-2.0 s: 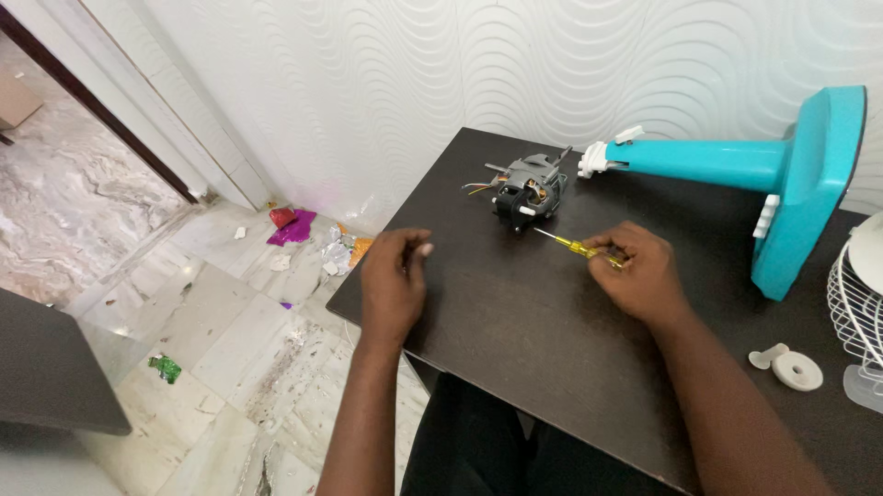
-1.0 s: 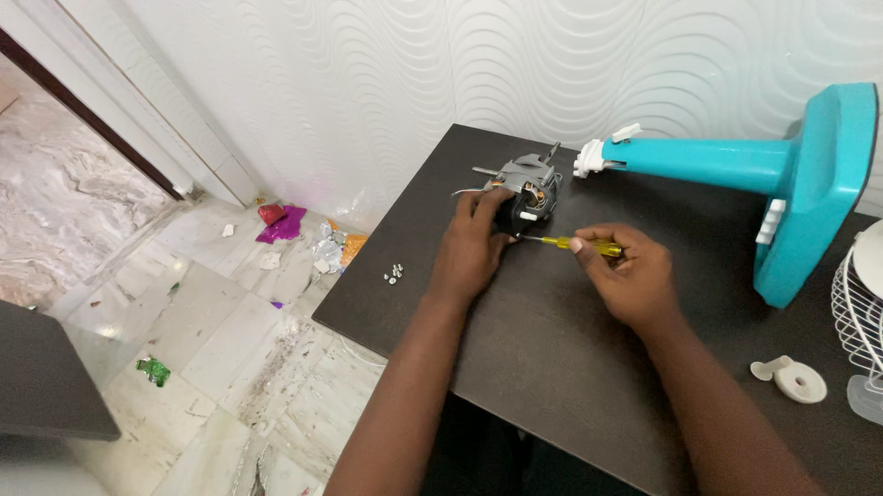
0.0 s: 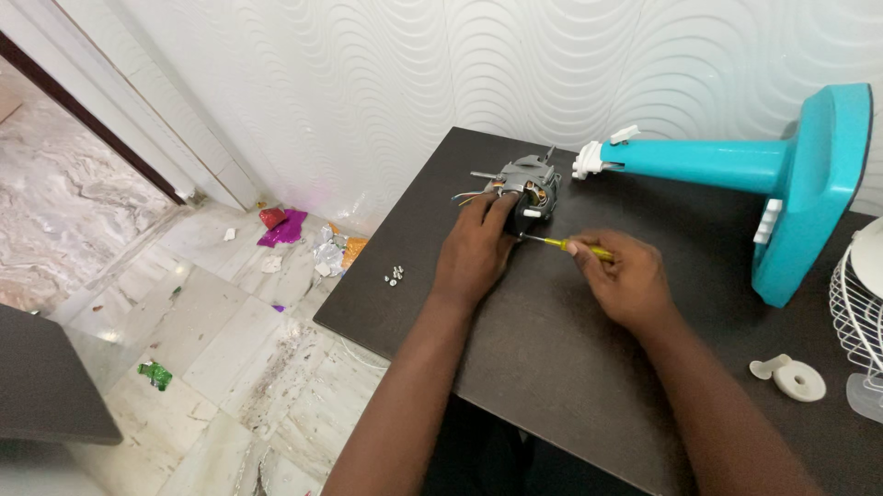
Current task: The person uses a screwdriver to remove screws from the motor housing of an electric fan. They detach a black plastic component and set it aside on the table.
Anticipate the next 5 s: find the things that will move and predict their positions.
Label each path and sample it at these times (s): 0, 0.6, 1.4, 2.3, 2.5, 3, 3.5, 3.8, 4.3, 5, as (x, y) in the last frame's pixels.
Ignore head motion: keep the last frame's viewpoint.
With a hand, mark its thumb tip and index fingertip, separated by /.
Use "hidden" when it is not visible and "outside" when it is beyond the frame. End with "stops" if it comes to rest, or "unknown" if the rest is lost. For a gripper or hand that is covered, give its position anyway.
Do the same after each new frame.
grey fan motor with black housing: (526, 190) (527, 189) (527, 190) (527, 190) (528, 190) (516, 188) (514, 188) (515, 188) (515, 190) (507, 191)
left hand: (516, 235)/(512, 194) (514, 237)/(511, 194) (514, 246)/(515, 193) (517, 247)/(514, 195) (517, 246)/(514, 194) (526, 240)/(515, 196) (517, 239)/(513, 197) (521, 238)/(514, 196) (520, 236)/(515, 193) (498, 242)/(485, 239)

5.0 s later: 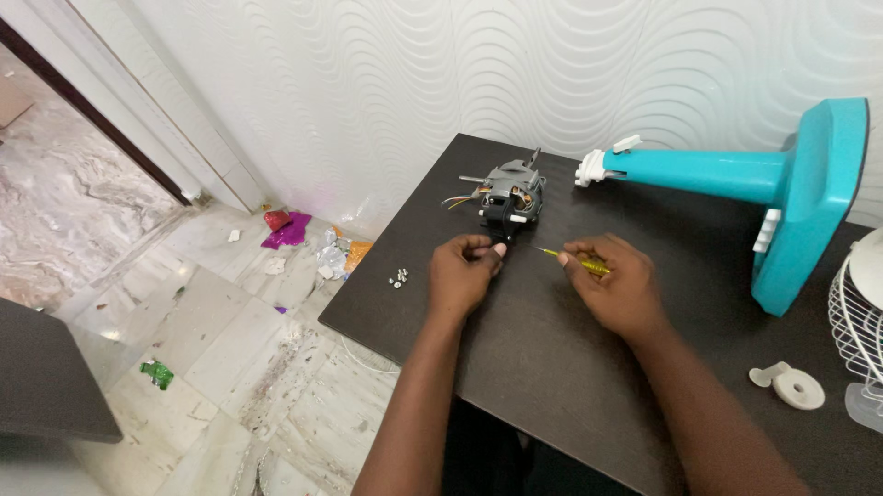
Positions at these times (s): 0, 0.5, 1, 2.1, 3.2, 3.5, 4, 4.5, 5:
yellow-handled screwdriver: (573, 262) (554, 257) (554, 260) (550, 257) (550, 254) (549, 256) stops
grey fan motor with black housing: (512, 196) (510, 196) (511, 197) (513, 196) (511, 195) (512, 197) (518, 205) (502, 198) (493, 199)
left hand: (502, 246)/(489, 243) (499, 216)/(498, 242) (503, 242)/(488, 238) (490, 212)/(479, 229) (500, 201)/(494, 231) (500, 203)/(499, 228) (505, 208)/(502, 236) (492, 207)/(490, 230) (497, 210)/(502, 233)
right hand: (564, 260)/(571, 250) (550, 263)/(555, 247) (550, 268)/(554, 254) (553, 265)/(550, 248) (555, 261)/(552, 247) (550, 263)/(552, 245) (550, 268)/(554, 252) (544, 270)/(549, 256) (542, 267)/(552, 261)

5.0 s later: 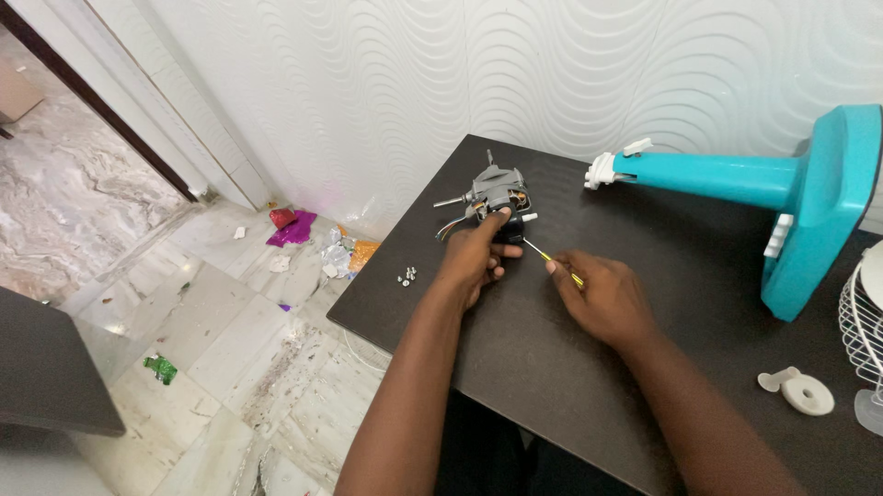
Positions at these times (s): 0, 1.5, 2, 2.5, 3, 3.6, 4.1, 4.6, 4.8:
left hand: (504, 211)/(509, 233) (513, 198)/(517, 227) (515, 200)/(518, 228) (520, 205)/(517, 234) (522, 207)/(518, 236) (519, 206)/(516, 236) (518, 205)/(514, 235) (513, 214)/(512, 235) (506, 213)/(509, 229)
right hand: (550, 268)/(559, 262) (548, 268)/(554, 267) (550, 258)/(557, 258) (550, 258)/(554, 260) (544, 258)/(552, 265) (540, 262)/(549, 263) (538, 269)/(547, 278) (533, 265)/(545, 268) (541, 271)/(549, 267)

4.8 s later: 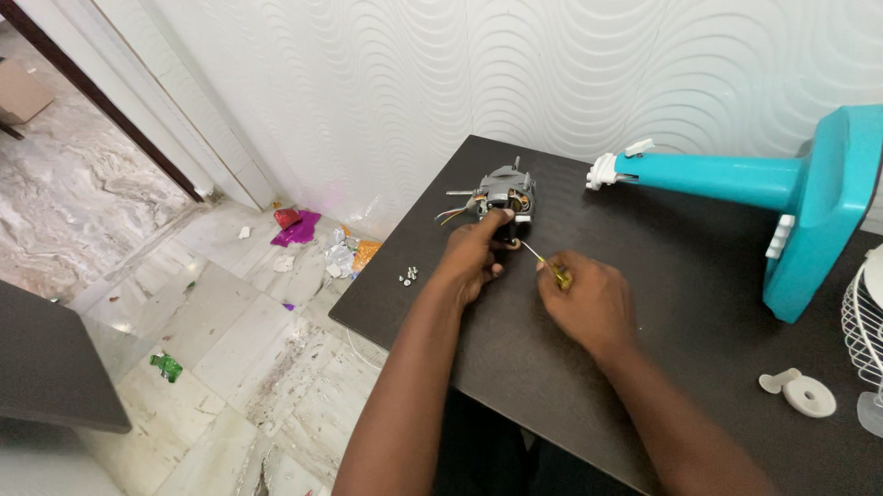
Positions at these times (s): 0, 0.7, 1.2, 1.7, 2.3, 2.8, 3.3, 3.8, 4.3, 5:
grey fan motor with black housing: (506, 200) (511, 203) (521, 209) stops
left hand: (507, 213)/(511, 229) (501, 212)/(508, 228) (505, 213)/(512, 231) (506, 215)/(511, 230) (505, 216)/(511, 233) (506, 216)/(511, 233) (508, 216)/(512, 235) (510, 222)/(517, 234) (500, 230)/(511, 237) (496, 229)/(508, 236)
right hand: (542, 271)/(550, 268) (534, 273)/(542, 263) (552, 278)/(554, 269) (551, 275)/(553, 266) (549, 264)/(551, 250) (545, 269)/(548, 242) (542, 273)/(544, 245) (541, 276)/(547, 240) (538, 275)/(544, 240) (535, 278)/(542, 246)

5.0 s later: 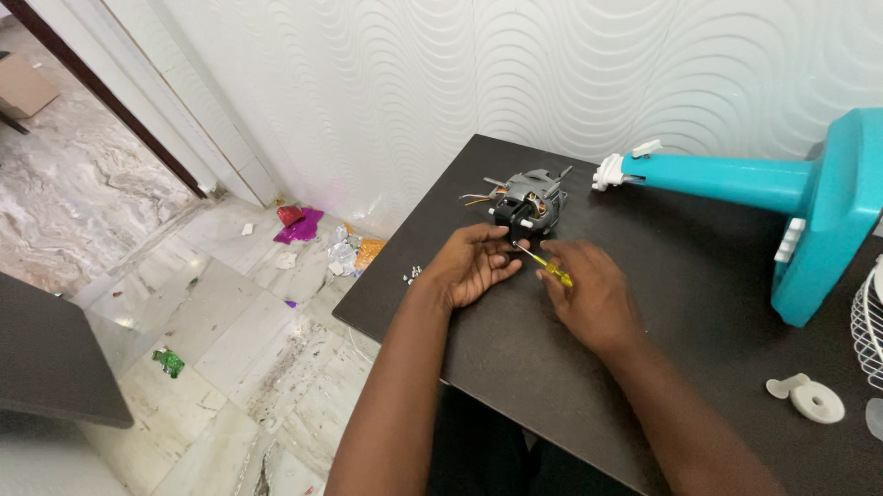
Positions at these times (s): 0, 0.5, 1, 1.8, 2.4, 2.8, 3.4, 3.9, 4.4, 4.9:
left hand: (503, 228)/(515, 235) (512, 232)/(511, 229) (515, 228)/(512, 230) (515, 214)/(521, 231) (514, 217)/(522, 232) (501, 212)/(521, 233) (504, 214)/(520, 233) (511, 215)/(525, 232) (522, 220)/(525, 239) (516, 215)/(518, 232)
right hand: (542, 278)/(548, 245) (540, 278)/(546, 247) (534, 274)/(543, 255) (545, 278)/(546, 253) (547, 265)/(551, 246) (535, 271)/(541, 255) (531, 273)/(540, 259) (527, 289)/(528, 259) (530, 286)/(533, 267) (555, 276)/(557, 257)

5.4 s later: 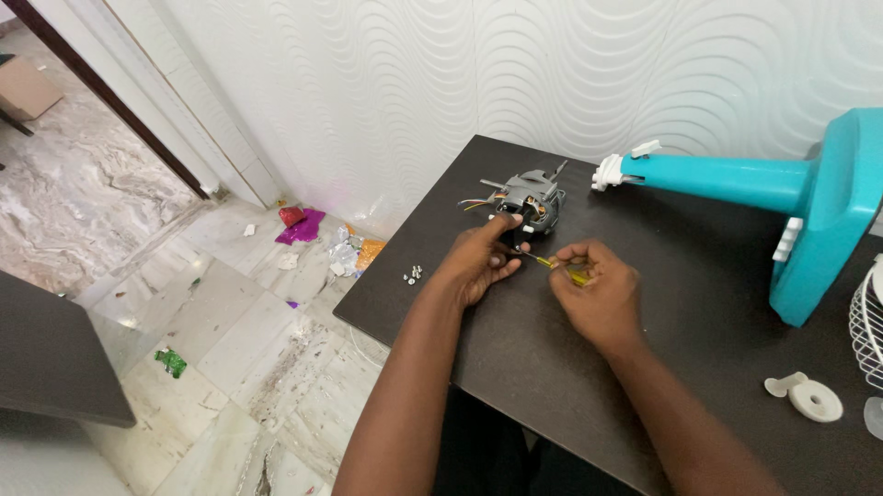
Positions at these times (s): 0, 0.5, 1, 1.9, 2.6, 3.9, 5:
right hand: (557, 267)/(563, 256) (558, 272)/(564, 260) (557, 270)/(562, 258) (557, 271)/(560, 259) (546, 274)/(556, 243) (551, 287)/(549, 250) (551, 281)/(551, 241)

